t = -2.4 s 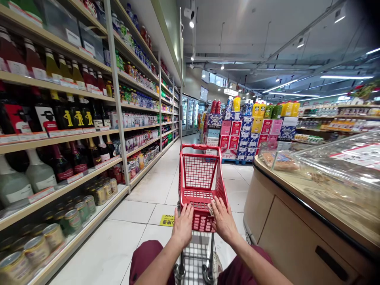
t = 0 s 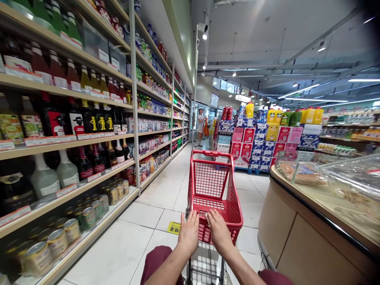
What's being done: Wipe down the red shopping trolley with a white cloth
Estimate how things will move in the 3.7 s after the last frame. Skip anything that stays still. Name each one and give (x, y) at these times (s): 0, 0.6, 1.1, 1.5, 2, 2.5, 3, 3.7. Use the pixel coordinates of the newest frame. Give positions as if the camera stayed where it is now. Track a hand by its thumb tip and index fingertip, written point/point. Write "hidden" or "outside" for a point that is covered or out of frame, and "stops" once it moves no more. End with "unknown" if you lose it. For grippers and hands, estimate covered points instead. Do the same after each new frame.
white cloth: (208, 217) (231, 216) (210, 217) (220, 217) (225, 218) (216, 218) (231, 218) (218, 212)
left hand: (197, 230)/(199, 215) (197, 229)/(200, 215) (198, 228)/(199, 215) (200, 228)/(201, 215) (198, 228)/(202, 215) (196, 231)/(202, 215) (197, 229)/(201, 215) (226, 233)/(223, 213)
right hand: (220, 219)/(215, 212) (229, 220)/(224, 212) (222, 220)/(217, 212) (228, 221)/(222, 213) (229, 223)/(223, 213) (226, 224)/(219, 214) (233, 223)/(227, 212) (219, 218)/(218, 207)

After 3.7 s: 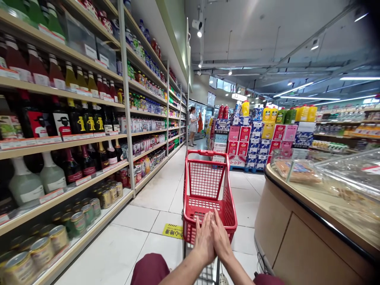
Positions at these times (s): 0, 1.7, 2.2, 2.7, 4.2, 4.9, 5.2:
red shopping trolley: (208, 199) (215, 189) (213, 192) (205, 195) (200, 198) (200, 189) (201, 193)
white cloth: (211, 216) (198, 203) (226, 222) hidden (187, 189) (204, 196) (215, 201)
left hand: (219, 239)/(217, 217) (196, 202)/(199, 205) (221, 223)/(225, 218) unknown

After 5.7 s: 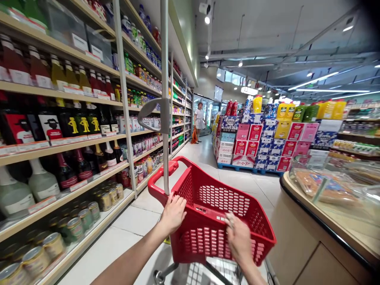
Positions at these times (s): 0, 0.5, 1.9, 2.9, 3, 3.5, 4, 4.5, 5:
white cloth: (229, 219) hidden (257, 235) (211, 223) (189, 211) (225, 224) (245, 245) (269, 268) (246, 256)
left hand: (185, 211)/(187, 202) (191, 212)/(194, 205) (187, 220)/(189, 208) (155, 205)/(160, 190) (156, 206)/(161, 191) (166, 220)/(173, 202) (205, 238)/(212, 219) (219, 256)/(231, 240) (214, 256)/(225, 236)

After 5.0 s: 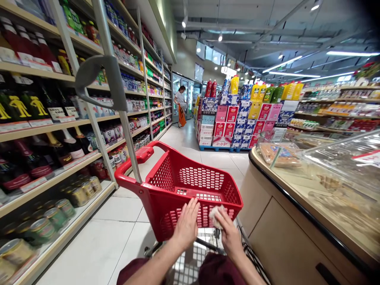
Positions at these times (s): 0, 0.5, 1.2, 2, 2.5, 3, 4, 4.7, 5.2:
white cloth: (216, 216) (205, 217) (206, 213) (176, 204) (149, 203) (155, 206) (210, 219) (230, 218) (239, 208)
left hand: (189, 222)/(199, 205) (213, 228)/(214, 229) (182, 227)/(189, 217) (155, 225)/(161, 208) (132, 224)/(134, 205) (135, 220)/(137, 200) (191, 224)/(200, 206) (208, 225)/(219, 211) (208, 227)/(219, 214)
right hand: (225, 224)/(215, 210) (214, 227)/(208, 218) (210, 224)/(201, 215) (184, 220)/(173, 215) (151, 218)/(142, 213) (157, 217)/(150, 211) (213, 224)/(205, 216) (234, 228)/(226, 217) (246, 227)/(237, 213)

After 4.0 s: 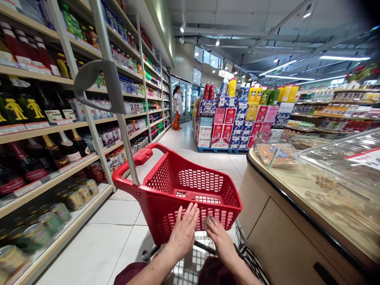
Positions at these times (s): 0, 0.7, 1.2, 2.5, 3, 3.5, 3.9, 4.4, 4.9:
white cloth: (208, 222) (229, 221) (238, 210) (214, 197) (187, 195) (157, 194) (125, 180) (123, 139) (131, 180)
left hand: (190, 227)/(199, 209) (207, 228)/(218, 214) (207, 231)/(218, 217) (178, 213)/(182, 196) (165, 212)/(168, 194) (136, 205)/(142, 189) (115, 196)/(125, 180) (116, 198)/(126, 180) (111, 202)/(124, 183)
right hand: (212, 227)/(204, 219) (233, 231)/(225, 219) (245, 230)/(236, 215) (215, 210)/(206, 196) (200, 209)/(190, 194) (166, 208)/(153, 194) (131, 185)/(116, 177) (131, 163)/(116, 156) unknown

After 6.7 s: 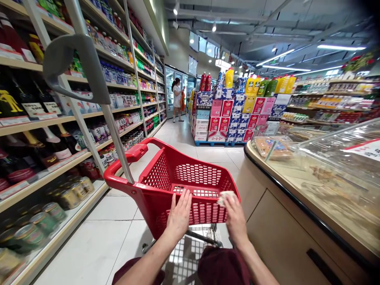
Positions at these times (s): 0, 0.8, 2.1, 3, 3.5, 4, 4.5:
white cloth: (226, 197) (220, 200) (204, 221) (178, 203) (155, 208) (132, 214) (111, 180)
left hand: (186, 210)/(192, 195) (197, 213)/(203, 198) (187, 223)/(195, 210) (166, 223)/(171, 205) (139, 225)/(144, 205) (121, 229)/(124, 205) (105, 209)/(103, 186)
right hand: (228, 211)/(220, 197) (229, 213)/(223, 199) (211, 225)/(202, 216) (184, 223)/(176, 214) (164, 221)/(152, 214) (137, 221)/(123, 216) (117, 202)/(104, 198)

